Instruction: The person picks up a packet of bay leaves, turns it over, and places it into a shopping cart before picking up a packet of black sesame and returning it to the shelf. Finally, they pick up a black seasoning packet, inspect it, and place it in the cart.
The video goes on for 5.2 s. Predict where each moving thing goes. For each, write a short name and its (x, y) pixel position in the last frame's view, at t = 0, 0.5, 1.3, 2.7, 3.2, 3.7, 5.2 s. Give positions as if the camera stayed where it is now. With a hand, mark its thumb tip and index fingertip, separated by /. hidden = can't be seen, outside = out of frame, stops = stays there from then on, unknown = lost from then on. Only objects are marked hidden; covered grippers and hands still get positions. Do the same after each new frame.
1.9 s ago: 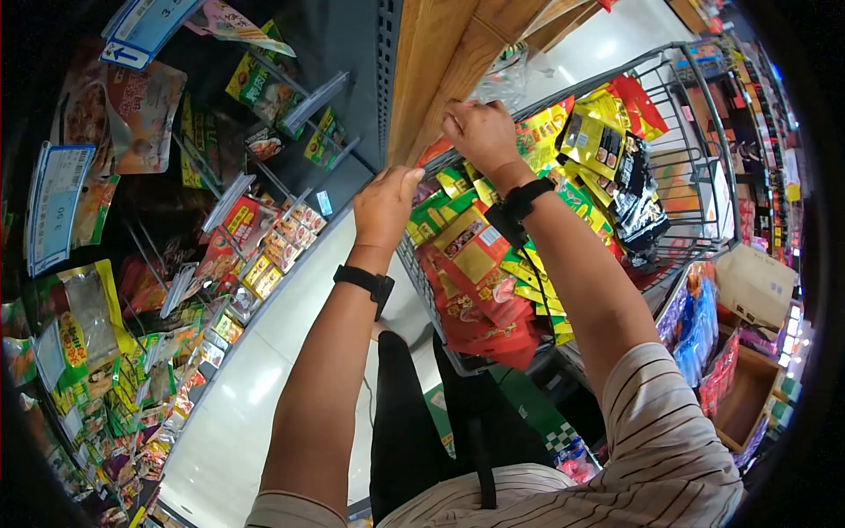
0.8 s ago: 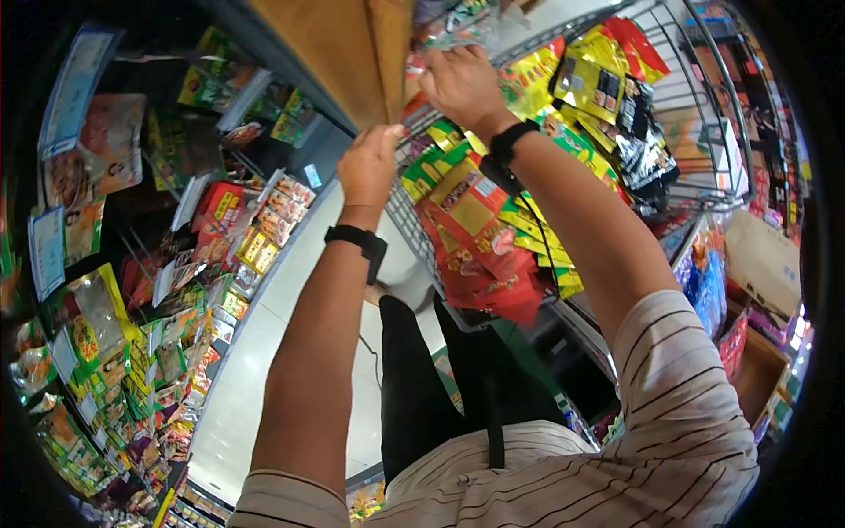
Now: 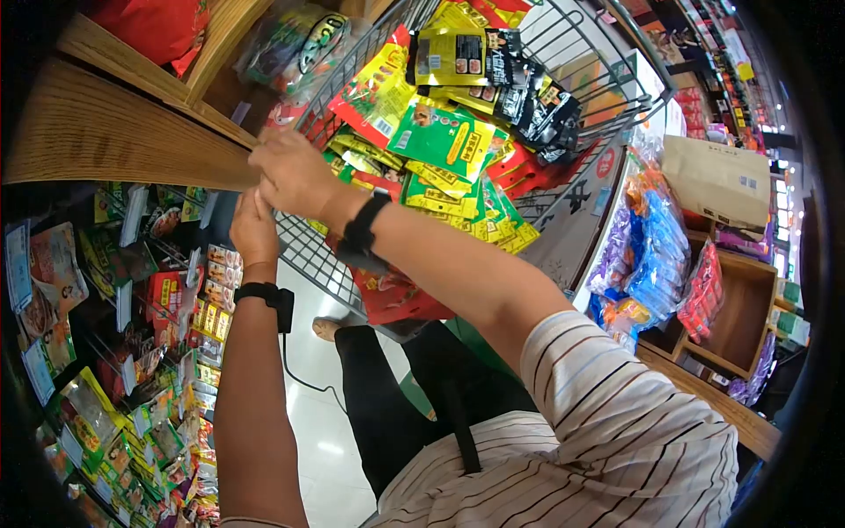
wire shopping cart: (456, 152) (460, 149) (463, 149) (469, 90) stops
black seasoning packet: hidden hidden (559, 97) (483, 218) (258, 489) (273, 473) (314, 399)
left hand: (261, 189)/(261, 187) (261, 184)/(260, 188) (264, 185)/(260, 189) (473, 335)/(387, 277) (307, 475)/(305, 414) (243, 525)/(255, 461) (316, 458)/(302, 415)
right hand: (263, 177)/(261, 167) (363, 263)/(353, 245) (532, 96)/(524, 96) (583, 301)/(579, 302) outside (399, 408)/(340, 338) (398, 343)/(366, 330)

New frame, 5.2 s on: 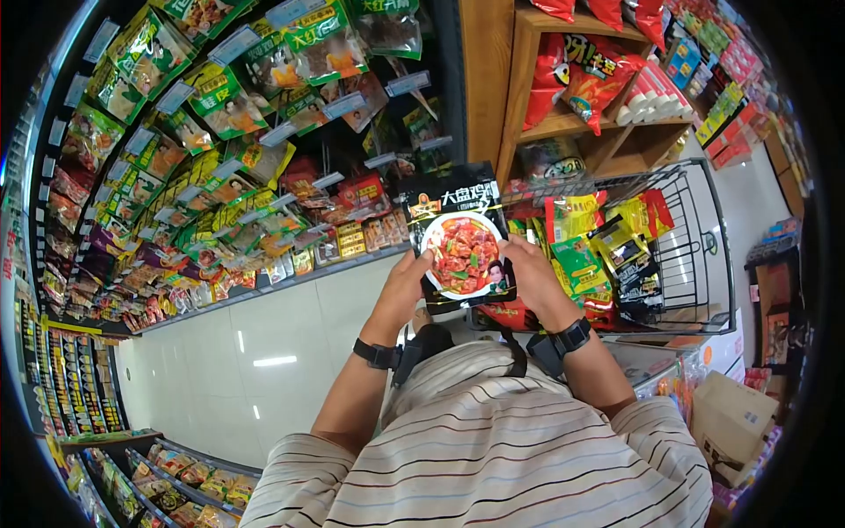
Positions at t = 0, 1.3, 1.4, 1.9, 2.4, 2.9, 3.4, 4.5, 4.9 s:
black seasoning packet: (458, 238) (449, 251) (440, 253) (336, 250) (308, 254) (302, 250) (305, 253) stops
left hand: (430, 252)/(438, 246) (419, 257)/(435, 258) (407, 256)/(424, 257) (311, 260)/(329, 261) (288, 266)/(304, 266) (284, 262)/(299, 261) (288, 265)/(303, 263) stops
right hand: (502, 242)/(491, 242) (488, 257)/(482, 255) (476, 256)/(474, 255) (372, 220)/(368, 219) (330, 162)/(332, 163) (333, 150)/(342, 146) (336, 143)/(340, 144) (345, 140)/(348, 141) (343, 139)/(348, 142)

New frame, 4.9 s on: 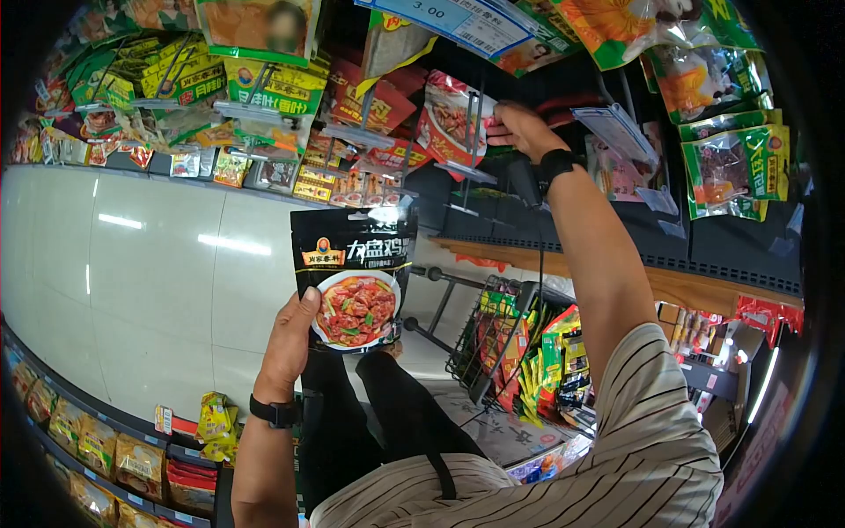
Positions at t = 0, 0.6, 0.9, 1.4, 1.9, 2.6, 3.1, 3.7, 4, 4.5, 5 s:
black seasoning packet: (353, 279) (354, 273) (358, 272) (361, 275) (379, 301) (447, 361) (490, 368) (471, 304) (447, 278) (432, 260) (430, 259)
red and white seasoning packet: (456, 121) (454, 122) (454, 124) (449, 114) (445, 108) (450, 101) stops
left hand: (312, 289)/(333, 289) (314, 283)/(335, 284) (318, 283)/(340, 287) (321, 285)/(343, 291) (336, 317)/(356, 309) (413, 375)/(423, 365) (469, 372)/(468, 364) (452, 291)/(452, 292) (433, 259)/(425, 260) (417, 237)/(412, 240) (423, 238)/(419, 241)
right hand: (493, 108)/(487, 113) (489, 111)/(484, 111) (481, 118)/(478, 119) (473, 110)/(471, 113) (492, 116)/(488, 116) (495, 346)/(469, 343) (517, 367)/(500, 362) (496, 312)/(484, 308) (473, 285)/(460, 282) (457, 266)/(449, 265) (449, 263)/(443, 263)

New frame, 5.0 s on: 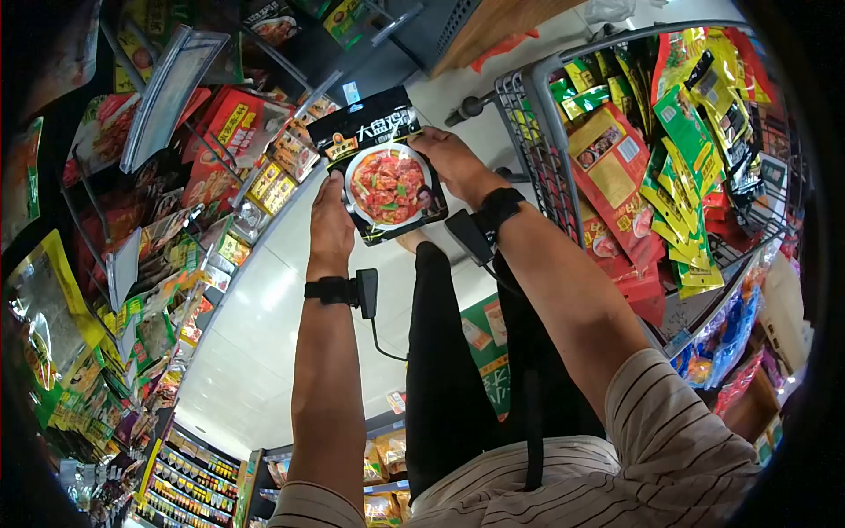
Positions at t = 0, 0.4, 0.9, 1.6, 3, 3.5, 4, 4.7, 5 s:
black seasoning packet: (379, 166) (353, 161) (373, 204) (372, 234) (356, 221) (362, 223) (351, 222) (356, 205) (361, 195)
left hand: (332, 171)/(344, 165) (337, 167)/(354, 164) (347, 181)/(388, 154) (362, 208)/(407, 187) (330, 204)/(362, 183) unknown
right hand: (411, 136)/(407, 143) (398, 181)/(392, 182) (390, 278)/(378, 257) (462, 215)/(455, 208) (438, 191)/(427, 177) (449, 188)/(437, 187) (422, 210)/(418, 191) (329, 274)/(324, 232) (336, 246)/(328, 227)

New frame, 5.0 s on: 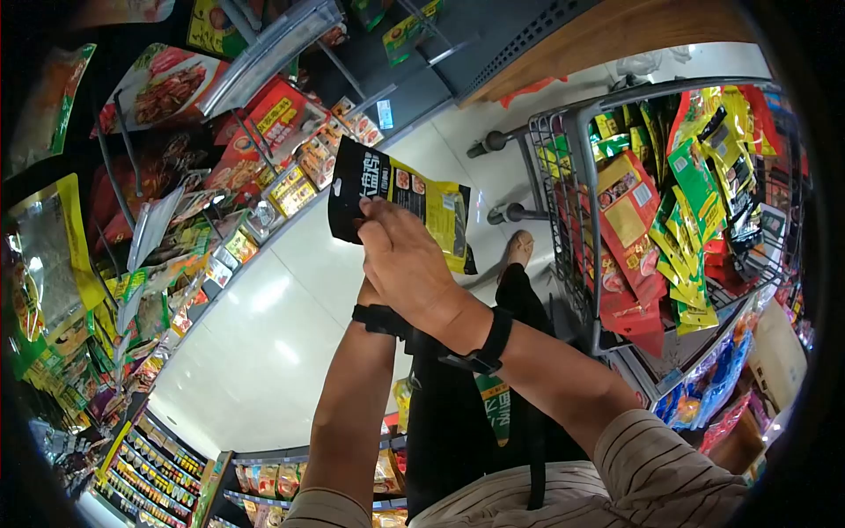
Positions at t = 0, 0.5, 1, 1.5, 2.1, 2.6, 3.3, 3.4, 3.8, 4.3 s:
black seasoning packet: (400, 205) (387, 164) (388, 123) (379, 109) (379, 110) (369, 99) (336, 60) (330, 54) stops
left hand: (380, 207)/(408, 191) (353, 158)/(342, 141) (343, 118)/(344, 129) (326, 105)/(332, 119) (328, 115)/(334, 127) (315, 101)/(323, 109) (301, 81)/(300, 78) (313, 84)/(303, 76) (293, 75)/(278, 68) (333, 141)/(332, 132)
right hand: (373, 249)/(368, 230) (432, 167)/(437, 169) (423, 108)/(424, 109) (410, 82)/(411, 78) (410, 85)/(410, 84) (402, 72)/(402, 69) (406, 97)/(404, 89) (411, 111)/(407, 106) (417, 155)/(410, 149) (447, 217)/(431, 213)

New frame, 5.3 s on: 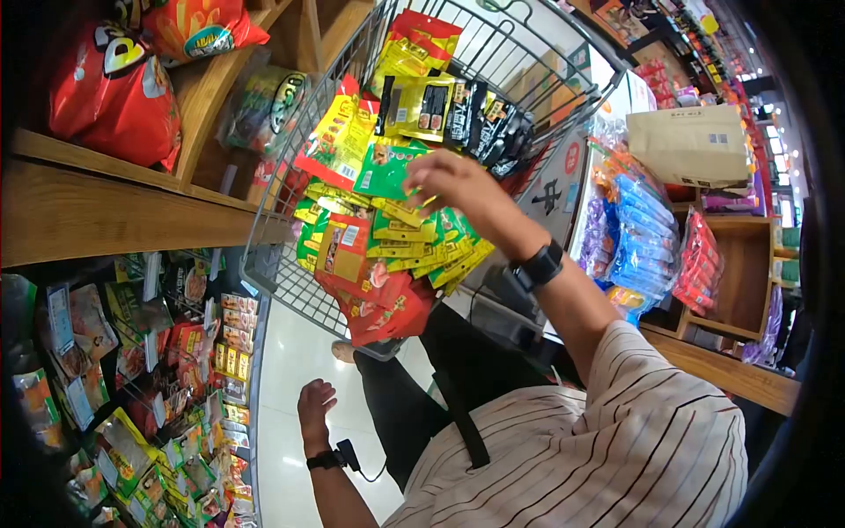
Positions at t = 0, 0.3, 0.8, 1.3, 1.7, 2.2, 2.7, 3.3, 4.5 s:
black seasoning packet: (429, 108) (429, 108) (430, 109) (427, 106) (443, 106) (317, 297) (271, 380) (269, 373) (246, 379)
left hand: (316, 385)/(322, 382) (310, 385)/(316, 380) (311, 414)/(318, 406) (316, 411)/(324, 403) (302, 389)/(304, 374) (330, 416)/(269, 395) (245, 465)/(246, 435) (232, 457)/(237, 431) (248, 458)/(239, 434)
right hand: (421, 174)/(411, 175) (478, 124)/(475, 124) (481, 121)/(481, 119) (462, 112)/(466, 118) (455, 96)/(457, 99) (319, 392)/(335, 392) (261, 384)/(263, 373) (290, 385)/(290, 382) (266, 425)/(279, 423)

